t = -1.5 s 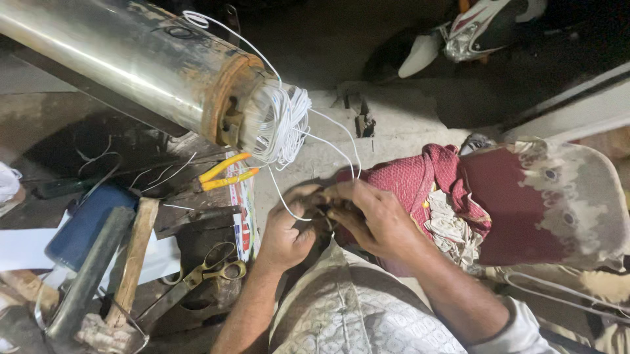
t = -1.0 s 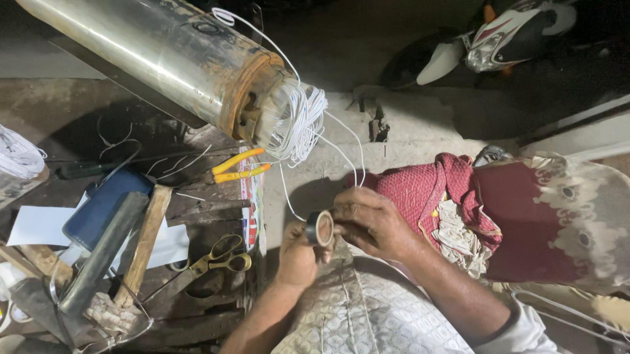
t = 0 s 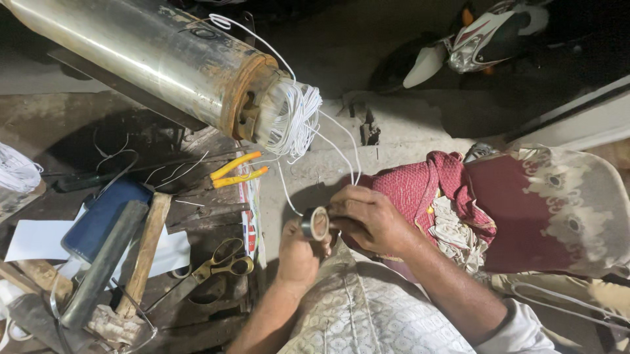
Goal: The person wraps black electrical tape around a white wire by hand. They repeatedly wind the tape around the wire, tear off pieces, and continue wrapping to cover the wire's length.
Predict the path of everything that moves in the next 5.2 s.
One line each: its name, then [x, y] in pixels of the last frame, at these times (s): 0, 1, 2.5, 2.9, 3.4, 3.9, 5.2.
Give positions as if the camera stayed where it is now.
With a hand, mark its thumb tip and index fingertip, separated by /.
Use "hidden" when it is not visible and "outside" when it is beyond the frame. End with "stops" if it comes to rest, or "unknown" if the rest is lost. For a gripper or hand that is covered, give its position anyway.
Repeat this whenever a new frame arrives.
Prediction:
black electrical tape roll: [315, 224] [317, 218] [315, 214] [309, 218] [308, 195] [323, 221] [408, 319]
white lead wire: [300, 214] [303, 213] [317, 208] [298, 201] [314, 204] [333, 203] [342, 192]
left hand: [319, 217]/[326, 225] [314, 208]/[320, 230] [309, 218]/[323, 192] [315, 211]/[313, 231] [292, 201]/[306, 163] [321, 240]/[307, 216] [323, 199]/[322, 192]
right hand: [336, 225]/[333, 213] [334, 230]/[333, 211] [326, 208]/[329, 193] [342, 215]/[327, 205] [321, 194]/[330, 198] [354, 219]/[362, 208] [372, 240]/[359, 239]

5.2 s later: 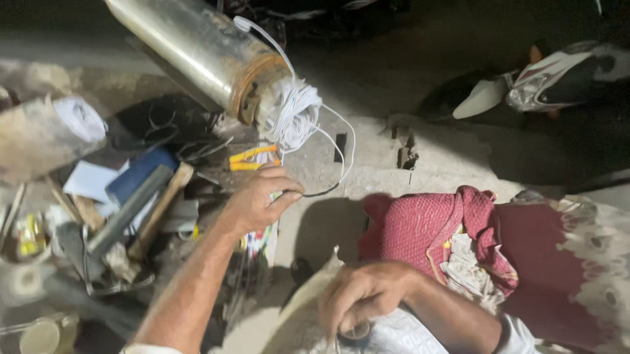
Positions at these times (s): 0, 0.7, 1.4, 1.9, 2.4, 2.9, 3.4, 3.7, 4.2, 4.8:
black electrical tape roll: [354, 329] [257, 257] [196, 211] [196, 226] stops
white lead wire: [317, 194] [291, 196] stops
black rubber tape strip: hidden hidden [197, 252] [212, 247] [226, 258] [245, 271] [246, 274] [247, 274] [244, 275] [241, 276]
yellow tape backing strip: [195, 232] hidden hidden [177, 255] [188, 270] [211, 279] [213, 284] [213, 284] [210, 286] [204, 290]
left hand: [300, 197]/[302, 192] [310, 226]/[278, 196] [207, 256]/[193, 239] [223, 266]/[218, 260] [204, 267]/[212, 262] [237, 275]/[243, 272] [239, 278]/[247, 275] [243, 280]/[249, 277] [244, 280]/[248, 279] [239, 284]/[238, 282]
right hand: [340, 246]/[328, 242] [325, 220]/[316, 221] [212, 204]/[209, 194] [218, 245]/[218, 242] [234, 260]/[223, 256] [247, 269]/[243, 265] [251, 271]/[247, 265] [249, 274]/[246, 269] [245, 278]/[243, 272] [243, 279]/[243, 271]

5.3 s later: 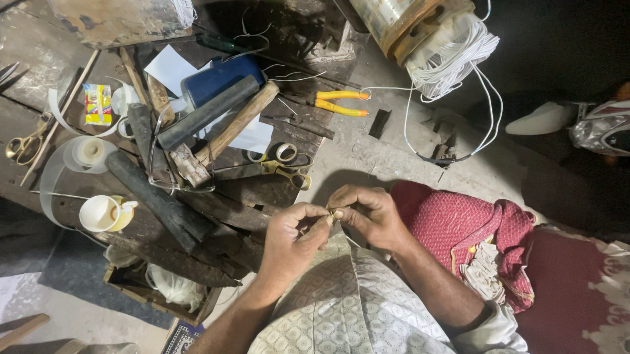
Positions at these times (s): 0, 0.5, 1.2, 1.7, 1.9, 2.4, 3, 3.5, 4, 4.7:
white lead wire: [444, 161] [444, 161] [444, 161] [444, 161] [444, 161] [444, 161] [444, 161] [444, 161] [444, 161] [468, 172]
black rubber tape strip: [331, 213] [327, 211] [320, 212] [314, 206] [314, 207] [318, 206] [308, 206] [269, 209] [351, 212] [382, 187]
yellow tape backing strip: [333, 213] [328, 213] [320, 213] hidden hidden hidden [314, 205] [349, 182] [321, 175] [266, 162]
left hand: [330, 221]/[332, 221] [325, 218]/[327, 220] [317, 216]/[313, 214] [317, 213]/[306, 208] [318, 211]/[307, 206] [310, 216]/[311, 215] [310, 210]/[307, 211] [251, 210]/[256, 217] [341, 206]/[337, 209] [403, 183]/[410, 160]
right hand: [336, 217]/[334, 211] [331, 215]/[334, 205] [323, 215]/[327, 206] [323, 211]/[320, 207] [320, 209]/[320, 206] [325, 208]/[320, 210] [320, 209]/[323, 202] [361, 182]/[365, 176] [373, 204]/[364, 185] [406, 185]/[404, 179]

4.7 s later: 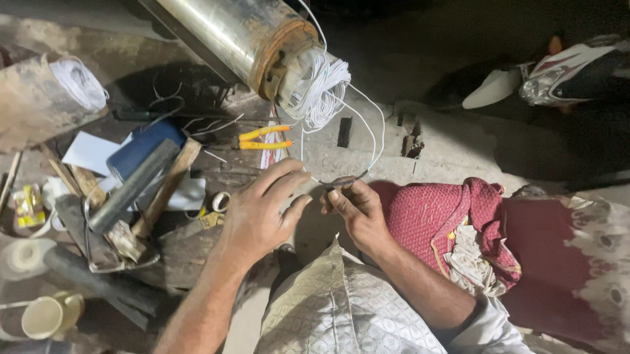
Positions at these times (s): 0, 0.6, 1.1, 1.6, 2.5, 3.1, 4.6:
white lead wire: [340, 182] [321, 187] [336, 181] stops
black rubber tape strip: [296, 210] [315, 182] [351, 183] [362, 177] [345, 181] [330, 195] [319, 203]
left hand: [306, 203]/[304, 180] [308, 192]/[308, 180] [329, 191]/[320, 186] [321, 187]/[330, 161] [320, 188]/[326, 176] [322, 187]/[321, 180] [312, 187]/[321, 175]
right hand: [332, 195]/[329, 190] [327, 193]/[328, 186] [389, 180]/[386, 176] [362, 181]/[361, 176] [333, 192]/[332, 184] [332, 205]/[325, 203] [327, 211]/[336, 178]

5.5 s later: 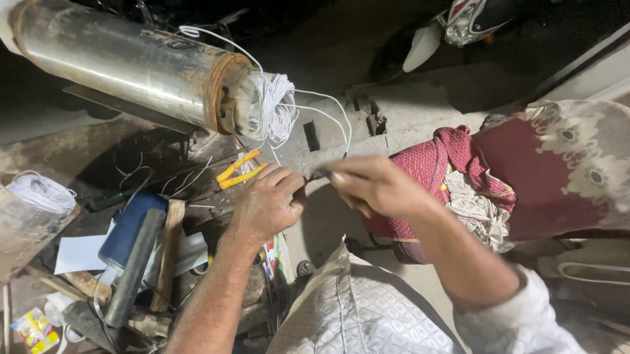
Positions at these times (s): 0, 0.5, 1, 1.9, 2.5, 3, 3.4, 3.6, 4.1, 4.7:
black rubber tape strip: [323, 173] [296, 157] [303, 189] [309, 151] [314, 190] [335, 198] [309, 166] [325, 161] [310, 188] [334, 200]
left hand: [295, 199]/[296, 186] [299, 189]/[300, 179] [301, 187]/[306, 175] [307, 190]/[307, 178] [308, 189]/[309, 177] [303, 187]/[304, 183] [301, 199]/[304, 181] [309, 189]/[308, 182] [306, 191]/[308, 177] [306, 188]/[304, 184]
right hand: [339, 179]/[325, 174] [352, 147]/[341, 143] [303, 196]/[297, 195] [358, 142]/[344, 142] [318, 210]/[309, 191] [353, 217]/[339, 215] [314, 159]/[312, 159] [349, 146]/[342, 153] [322, 204]/[312, 173] [352, 222]/[340, 219]

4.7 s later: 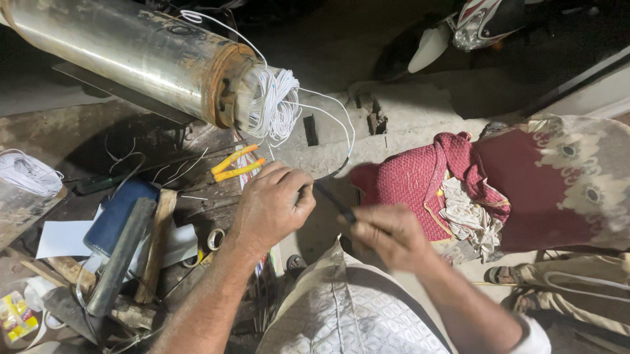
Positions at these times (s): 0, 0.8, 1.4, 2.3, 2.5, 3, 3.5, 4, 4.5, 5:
black rubber tape strip: [335, 203] [323, 190] [333, 209] [318, 197] [320, 195] [336, 203] [298, 165] [315, 193] [336, 183] [335, 174]
left hand: [307, 189]/[305, 184] [308, 192]/[313, 178] [305, 191]/[302, 187] [311, 191]/[312, 179] [311, 193]/[313, 178] [306, 191]/[304, 187] [305, 192]/[306, 187] [312, 193]/[315, 179] [300, 205]/[306, 192] [315, 189]/[312, 184]
right hand: [352, 227]/[341, 222] [324, 201]/[317, 168] [351, 235]/[339, 235] [327, 202]/[315, 170] [322, 215]/[308, 194] [354, 227]/[338, 221] [344, 152]/[336, 158] [321, 207]/[312, 199] [358, 195]/[344, 190] [358, 150]/[348, 147]

